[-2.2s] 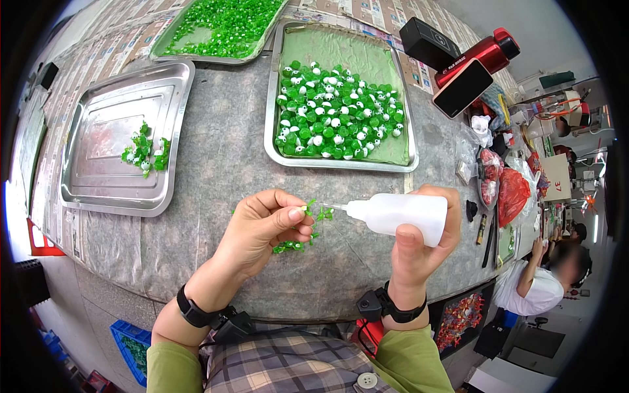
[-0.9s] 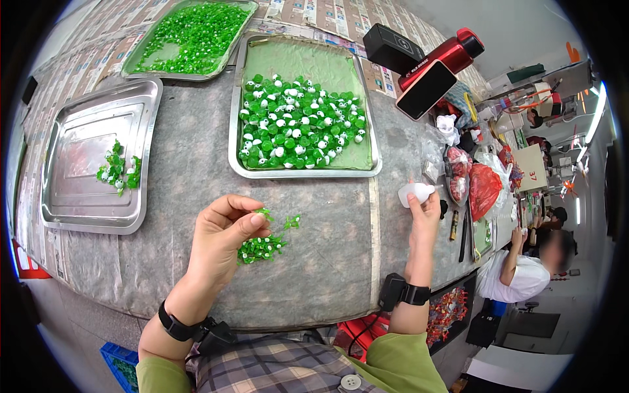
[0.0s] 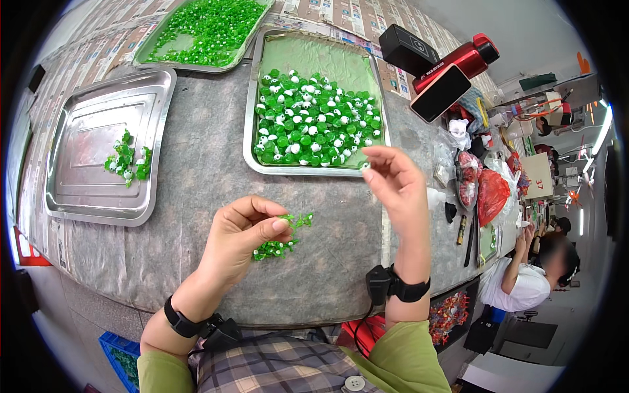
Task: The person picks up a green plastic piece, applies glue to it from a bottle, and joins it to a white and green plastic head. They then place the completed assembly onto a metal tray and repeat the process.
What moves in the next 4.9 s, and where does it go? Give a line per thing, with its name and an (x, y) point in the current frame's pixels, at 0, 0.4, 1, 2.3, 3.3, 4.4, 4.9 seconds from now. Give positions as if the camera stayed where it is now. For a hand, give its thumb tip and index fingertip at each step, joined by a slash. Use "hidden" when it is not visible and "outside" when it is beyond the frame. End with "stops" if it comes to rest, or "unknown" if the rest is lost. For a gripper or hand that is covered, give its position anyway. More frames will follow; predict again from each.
white plastic glue bottle: (432, 199) (432, 199) (432, 199) (432, 199) (427, 200) (372, 236) (380, 230)
white and green plastic head: (365, 166) (303, 215) (300, 219) hidden hidden hidden hidden
small green plastic piece: hidden hidden hidden (301, 216) (266, 198) (292, 218) (294, 218)
left hand: (279, 220)/(281, 214) (277, 213)/(280, 206) (285, 223)/(284, 217) (220, 180)/(212, 157) (262, 197)/(279, 187) (279, 218)/(283, 213) (279, 217)/(285, 216)
right hand: (366, 168)/(369, 154) (309, 224)/(304, 207) (307, 228)/(304, 211) (317, 216)/(318, 210) (431, 199)/(442, 191) (361, 259)/(395, 212) (376, 248)/(402, 209)

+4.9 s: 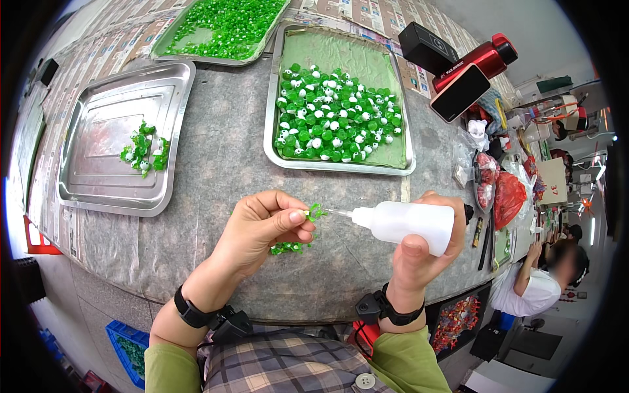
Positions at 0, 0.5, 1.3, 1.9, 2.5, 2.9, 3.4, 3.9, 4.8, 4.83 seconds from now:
white plastic glue bottle: (408, 224) (404, 229) (451, 184) (450, 197) stops
small green plastic piece: (313, 212) (308, 210) (301, 205) (302, 202) (305, 207) (302, 203) (310, 209) (310, 220) hidden hidden
white and green plastic head: hidden hidden hidden (391, 139) (379, 169) (314, 210) (322, 210) (318, 220) hidden hidden
left hand: (297, 211)/(303, 211) (299, 212)/(297, 203) (295, 209)/(295, 199) (293, 204)/(293, 197) (294, 208)/(297, 203) (289, 202)/(295, 196) (300, 211)/(300, 203) (302, 225)/(301, 217) (194, 149)/(186, 137) (216, 158)/(211, 145)
right hand: (397, 245)/(423, 206) (413, 248)/(421, 210) (444, 187)/(456, 177) (398, 146)/(402, 142) (378, 177)/(382, 165) (321, 220)/(314, 200) (328, 220)/(324, 199) (324, 226)/(315, 207) (324, 213)/(330, 203) (324, 213)/(332, 204)

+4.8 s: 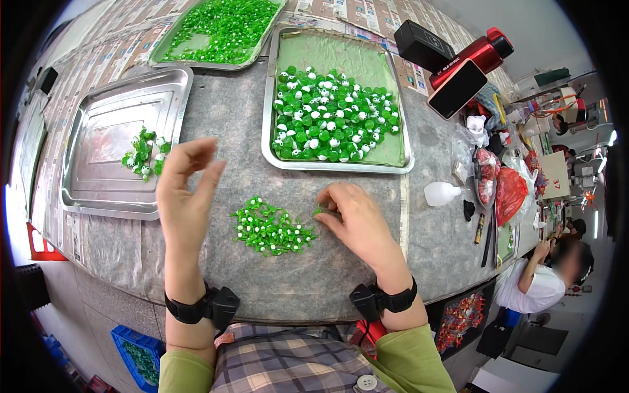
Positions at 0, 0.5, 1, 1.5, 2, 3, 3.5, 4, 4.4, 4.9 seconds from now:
white plastic glue bottle: (441, 194) (441, 194) (440, 194) (453, 188) (390, 224) (400, 220) (380, 215) (443, 189) (442, 195) (442, 195)
small green plastic piece: (319, 210) (305, 204) (287, 197) (298, 204) (298, 206) (299, 204) (296, 201) (290, 198) (291, 201) (293, 206)
left hand: (215, 160)/(209, 148) (310, 236)/(322, 220) (284, 200)/(283, 186) (288, 204)/(292, 197) (288, 204)/(287, 201) (288, 204)/(290, 200) (288, 203)/(289, 191) (283, 198)/(283, 191) unknown
right hand: (324, 213)/(331, 204) (323, 227)/(323, 221) (452, 195)/(464, 185) (450, 199)/(450, 174) (379, 251)/(413, 202) (408, 242)/(419, 202) (384, 231)/(407, 200) (441, 189)/(450, 174) (428, 164)/(434, 148) (379, 159)/(376, 143)

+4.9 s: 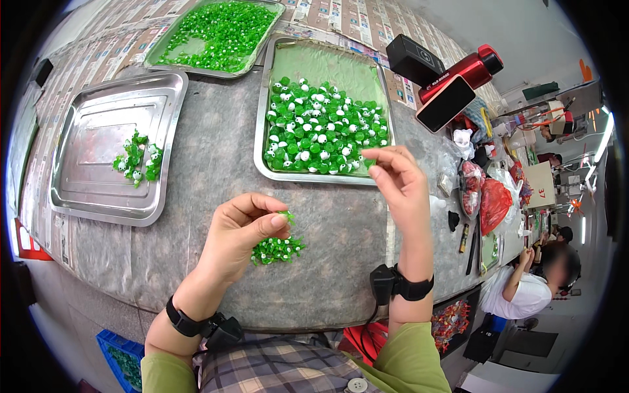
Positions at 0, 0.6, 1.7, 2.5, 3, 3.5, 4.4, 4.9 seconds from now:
small green plastic piece: (287, 216) (294, 218) (299, 230) hidden hidden hidden hidden hidden
white and green plastic head: (370, 163) (306, 223) (307, 228) hidden hidden hidden hidden hidden
small green plastic piece: hidden hidden hidden hidden hidden hidden (314, 246) (279, 207)
left hand: (279, 216)/(281, 208) (283, 217)/(288, 210) (295, 233)/(291, 229) (241, 203)/(242, 201) (299, 261)/(296, 255) (287, 229)/(288, 224) (302, 248)/(309, 236) (276, 210)/(278, 200)
right hand: (369, 172)/(367, 156) (316, 229)/(310, 212) (314, 230)/(303, 214) (296, 251)/(292, 240) (322, 212)/(325, 206) (328, 206)/(332, 200) (330, 230)/(332, 222) (423, 210)/(433, 200)

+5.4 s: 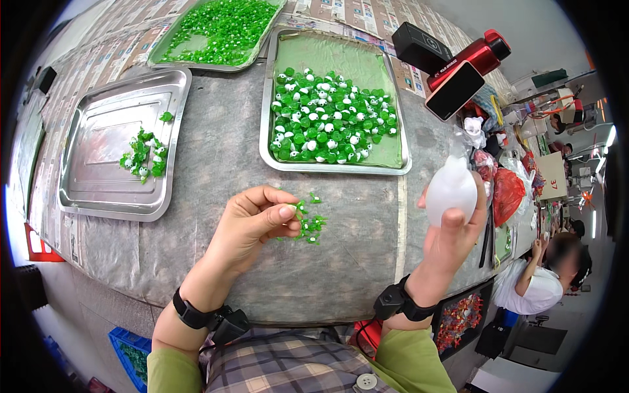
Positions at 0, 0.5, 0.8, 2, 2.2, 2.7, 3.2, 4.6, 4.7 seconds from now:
white plastic glue bottle: (451, 192) (392, 231) (390, 231) (386, 225) (444, 194) (438, 187) stops
white and green plastic head: hidden hidden hidden hidden hidden hidden (381, 140) (310, 213) (310, 215)
left hand: (287, 207)/(293, 202) (292, 213)/(296, 208) (294, 214)/(297, 211) (295, 211)/(293, 201) (294, 210)/(294, 200) (290, 208)/(288, 198) (285, 205)/(286, 196) (294, 217)/(295, 211) (295, 217)/(295, 212)
right hand: (447, 210)/(447, 175) (373, 266)/(413, 207) (369, 265)/(409, 209) (382, 251)/(406, 207) (444, 205)/(452, 191) (436, 190)/(447, 178) (385, 144)/(391, 137) (320, 219)/(316, 206) (319, 220)/(314, 206)

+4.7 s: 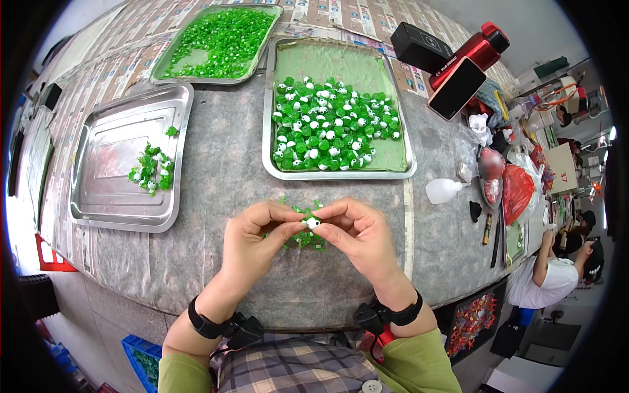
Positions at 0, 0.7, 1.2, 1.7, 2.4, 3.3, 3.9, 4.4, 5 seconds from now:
white plastic glue bottle: (443, 191) (443, 191) (443, 191) (443, 191) (449, 179) (385, 231) (385, 225) (384, 232) (451, 177)
small green plastic piece: hidden hidden hidden (317, 233) (297, 215) (302, 216) (305, 217) (302, 217) hidden
left hand: (298, 225)/(298, 220) (292, 221)/(287, 213) (242, 188)/(234, 168) (305, 242)/(317, 227) (286, 215)/(287, 208) unknown
right hand: (322, 227)/(317, 214) (327, 216)/(318, 204) (339, 224)/(342, 219) (344, 224)/(345, 219) (438, 181)/(445, 165) (366, 255)/(402, 212) (367, 247)/(405, 206) (369, 251)/(400, 213) (441, 180)/(453, 165)

